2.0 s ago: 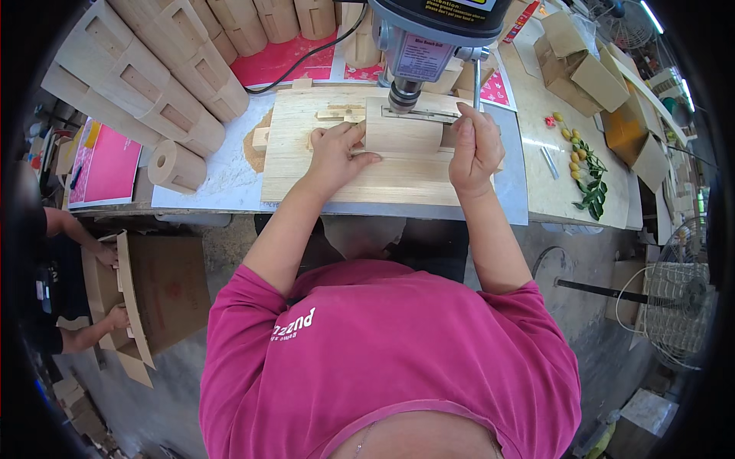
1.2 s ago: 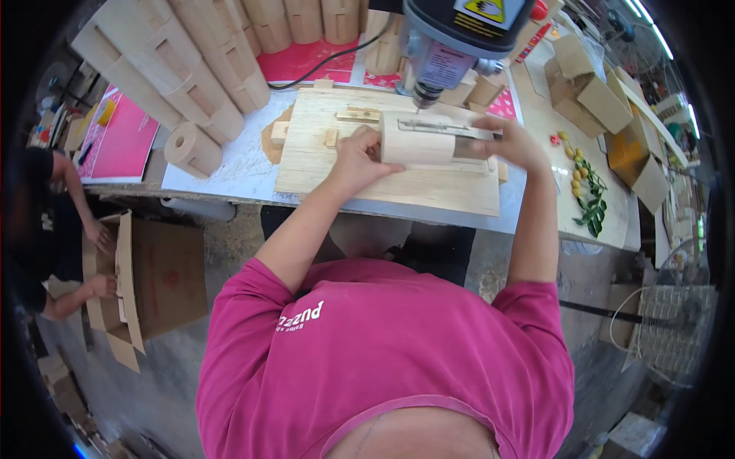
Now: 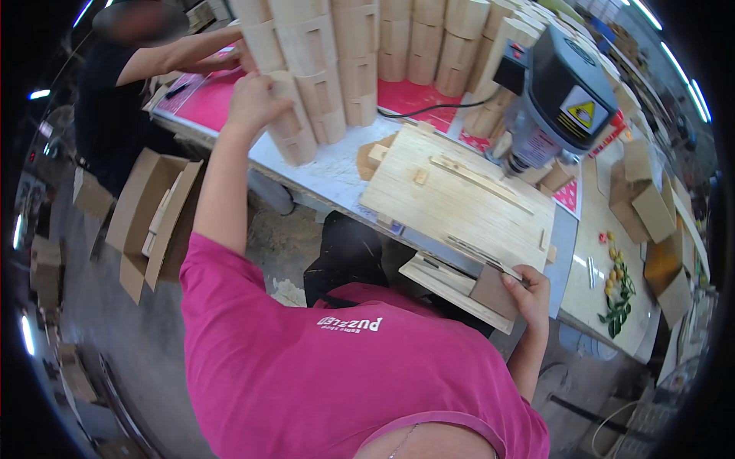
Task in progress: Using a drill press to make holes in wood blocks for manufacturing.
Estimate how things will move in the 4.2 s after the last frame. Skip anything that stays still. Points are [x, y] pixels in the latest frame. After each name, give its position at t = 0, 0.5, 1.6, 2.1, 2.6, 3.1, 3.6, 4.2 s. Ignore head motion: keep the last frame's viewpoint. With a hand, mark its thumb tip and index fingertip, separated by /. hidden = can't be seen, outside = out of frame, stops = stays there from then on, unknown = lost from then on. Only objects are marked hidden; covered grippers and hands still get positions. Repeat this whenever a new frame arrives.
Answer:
slotted wooden cylinder block: hidden hidden hidden hidden [640, 238] [509, 212] [429, 211] [433, 216]
wooden jig with metal guide strip: [482, 288] [512, 258] [506, 247] [512, 243] [504, 251] [500, 260] [502, 246] [502, 251]
left hand: [287, 105]/[271, 89] [443, 243]/[445, 212] [452, 249]/[461, 236] [462, 250]/[469, 239] [476, 244]/[477, 228] [481, 234]/[473, 212] [413, 184]/[406, 201] [423, 179]/[413, 200]
right hand: [506, 277]/[511, 274] [532, 260]/[537, 250] [553, 130]/[568, 108] [558, 121]/[565, 97] [651, 257]/[657, 237] [529, 254]/[560, 222] [523, 254]/[532, 242] [522, 257]/[531, 245]

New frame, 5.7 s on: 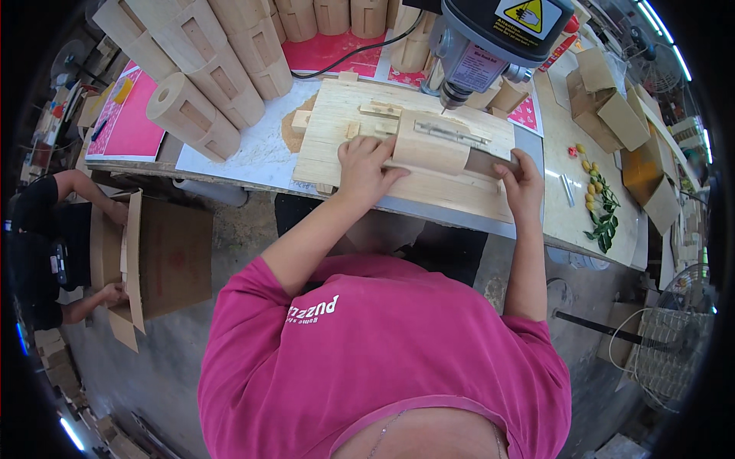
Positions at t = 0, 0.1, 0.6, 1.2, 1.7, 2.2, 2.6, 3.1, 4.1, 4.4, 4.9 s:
slotted wooden cylinder block: [432, 143] [432, 130] [413, 128] [414, 129] [413, 129] [439, 133] [434, 133] [418, 141] [414, 130] [418, 147] [300, 157]
wooden jig with metal guide strip: [479, 164] [478, 149] [466, 146] [469, 147] [463, 146] [490, 152] [485, 150] [491, 152] [471, 146] [472, 167] [448, 237]
drill press feed lever with red knob: [570, 25] [570, 25] [570, 25] [573, 65] [513, 123] [565, 35] [558, 88] [496, 127] [569, 24] stops
left hand: [404, 176]/[395, 142] [404, 162]/[395, 128] [384, 158]/[378, 126] [385, 158]/[379, 127] [385, 158]/[380, 127] [405, 160]/[401, 127] [406, 160]/[402, 127] [397, 160]/[387, 147] [389, 154]/[391, 139] [392, 171]/[385, 154] [259, 139]/[272, 136]
right hand: [496, 167]/[509, 152] [495, 155]/[508, 140] [502, 136]/[512, 118] [567, 39]/[565, 43] [502, 135]/[500, 124] [563, 6]/[561, 18] [561, 66]/[561, 80] [476, 140]/[486, 135] [484, 127]/[489, 116] [468, 165]/[474, 148] [458, 223]/[464, 219]

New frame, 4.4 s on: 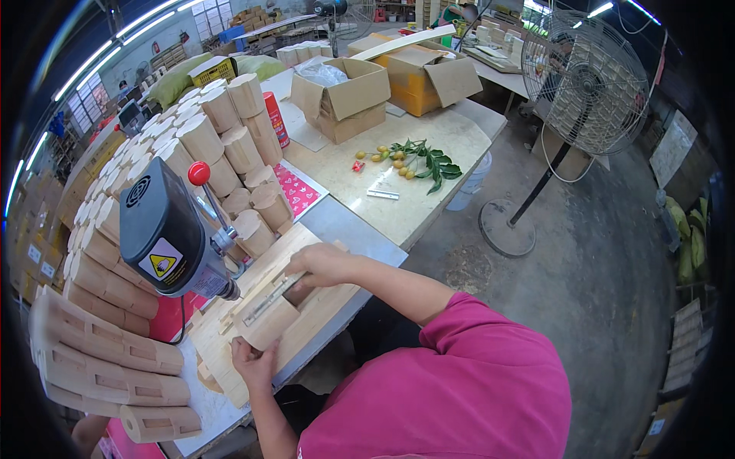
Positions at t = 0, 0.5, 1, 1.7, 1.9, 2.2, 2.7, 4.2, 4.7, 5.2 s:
slotted wooden cylinder block: [265, 318] [221, 397] [254, 382] [275, 326] [276, 316] [261, 298] [253, 306] [259, 300] [268, 291] [268, 293]
wooden jig with metal guide strip: [299, 291] [344, 339] [309, 332] [308, 302] [309, 291] [292, 273] [286, 279] [293, 272] [301, 263] [296, 269]
drill press feed lever with red knob: [200, 174] [200, 174] [200, 174] [200, 174] [200, 174] [200, 174] [200, 174] [228, 193] [221, 195] [265, 264]
left hand: [274, 344]/[259, 340] [193, 409]/[198, 400] [227, 381]/[240, 387] [287, 356]/[258, 343] [287, 349]/[258, 338] [268, 331]/[242, 319] [262, 340]/[239, 325] [266, 335]/[243, 323] [274, 324]/[250, 311] [274, 324]/[251, 310]
right hand: [297, 291]/[290, 276] [336, 326]/[340, 315] [325, 310]/[310, 299] [312, 290]/[300, 272] [321, 279]/[314, 255] [300, 265]/[301, 240] [267, 198]/[251, 170] [208, 180]/[217, 177] [202, 174]/[217, 172] [274, 265]/[271, 265]

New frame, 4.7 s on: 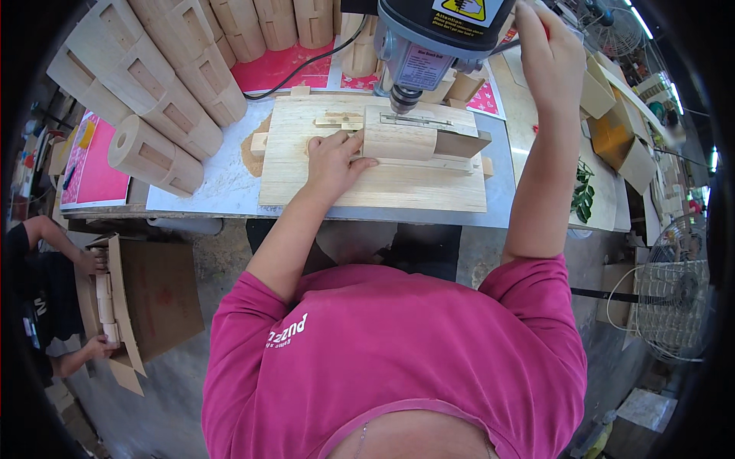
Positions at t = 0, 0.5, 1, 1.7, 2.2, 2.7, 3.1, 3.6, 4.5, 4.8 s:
slotted wooden cylinder block: [400, 134] [397, 136] [394, 134] [391, 182] [262, 206] [313, 207] [361, 198] [378, 164] [371, 134] [369, 135]
wooden jig with metal guide strip: [452, 145] [443, 144] [448, 144] [451, 194] [414, 236] [414, 213] [423, 206] [431, 176] [426, 143] [424, 144]
drill press feed lever with red knob: [523, 39] [474, 119] [532, 29] [517, 4] [517, 4] [517, 4] [517, 4] [517, 4] [517, 4] outside
left hand: [372, 164]/[364, 133] [373, 164]/[365, 134] [371, 165]/[363, 135] [364, 209]/[351, 189] [222, 185]/[234, 200] [278, 182]/[284, 203] [313, 162]/[323, 186] [358, 188]/[342, 154] [344, 169]/[335, 138] [343, 170]/[336, 139]
right hand: [519, 8]/[516, 20] [465, 127]/[462, 123] [518, 14]/[513, 20] [465, 185]/[468, 174] [442, 221]/[444, 213] [454, 209]/[452, 194] [446, 199]/[445, 185] [443, 177]/[451, 158] [521, 32]/[524, 20] outside

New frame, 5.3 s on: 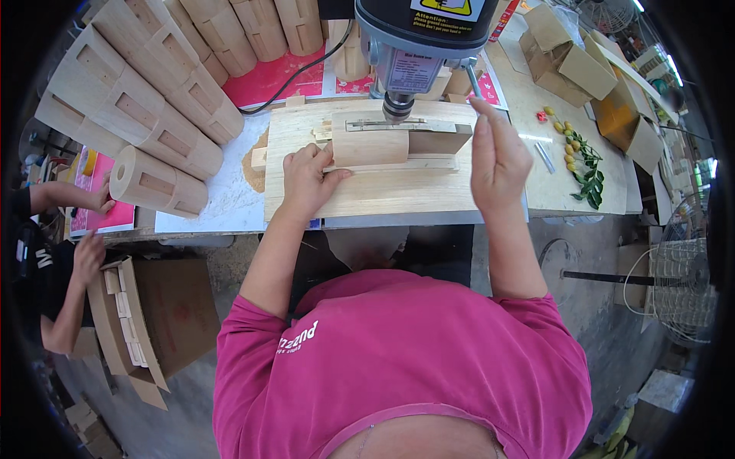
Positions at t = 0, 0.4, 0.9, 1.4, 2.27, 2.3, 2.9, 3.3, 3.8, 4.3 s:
slotted wooden cylinder block: [371, 141] [370, 140] [400, 136] [396, 139] [405, 137] [405, 139] [237, 200] [120, 215] [108, 150] [101, 152]
wooden jig with metal guide strip: [430, 143] [429, 143] [456, 142] [440, 143] [462, 144] [460, 145] [436, 235] [431, 228] [433, 225] [445, 211]
drill press feed lever with red knob: [479, 101] [483, 112] outside [469, 119] outside stops
left hand: [348, 175]/[337, 145] [347, 175]/[337, 146] [374, 171]/[364, 141] [373, 172]/[362, 143] [393, 171]/[376, 148] [391, 173]/[374, 151] [184, 202]/[201, 184] [92, 225]/[86, 229] [101, 150]/[83, 153] [112, 142]/[86, 142]
right hand: [478, 119]/[474, 102] [479, 114]/[477, 107] outside [461, 133]/[457, 126] [483, 101]/[475, 97] [479, 120]/[474, 108] [456, 206]/[454, 204] [451, 203]/[450, 201] [456, 202]/[456, 199] [486, 189]/[481, 181]

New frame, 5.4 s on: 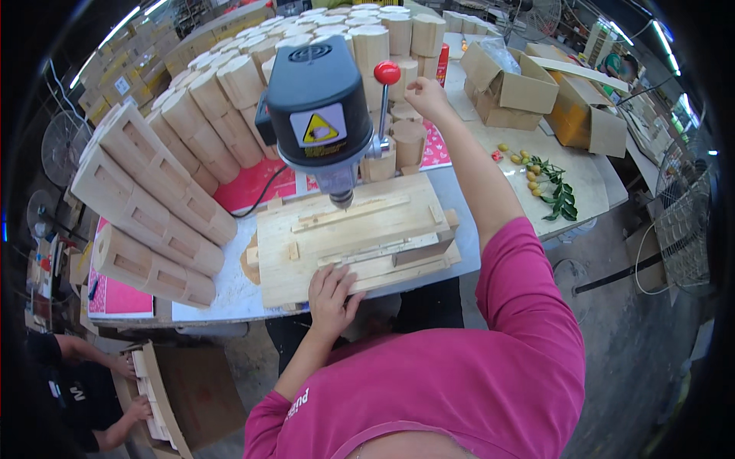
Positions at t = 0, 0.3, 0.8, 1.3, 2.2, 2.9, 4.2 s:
slotted wooden cylinder block: hidden hidden hidden [409, 56] [336, 250] [294, 285] [360, 220]
wooden jig with metal guide strip: [408, 257] [406, 254] [399, 251] [407, 251] [442, 243] [393, 260] [404, 216]
left hand: [362, 293]/[354, 276] [362, 292]/[353, 276] [361, 288]/[351, 273] [362, 289]/[354, 275] [320, 280]/[266, 236] [271, 273]/[258, 264] [348, 256]/[327, 226]
right hand: [403, 98]/[409, 91] [367, 51]/[381, 25] [363, 57]/[376, 31] [413, 59]/[430, 45] [352, 287]/[375, 210] [412, 251]/[411, 237] [416, 210]/[427, 196]

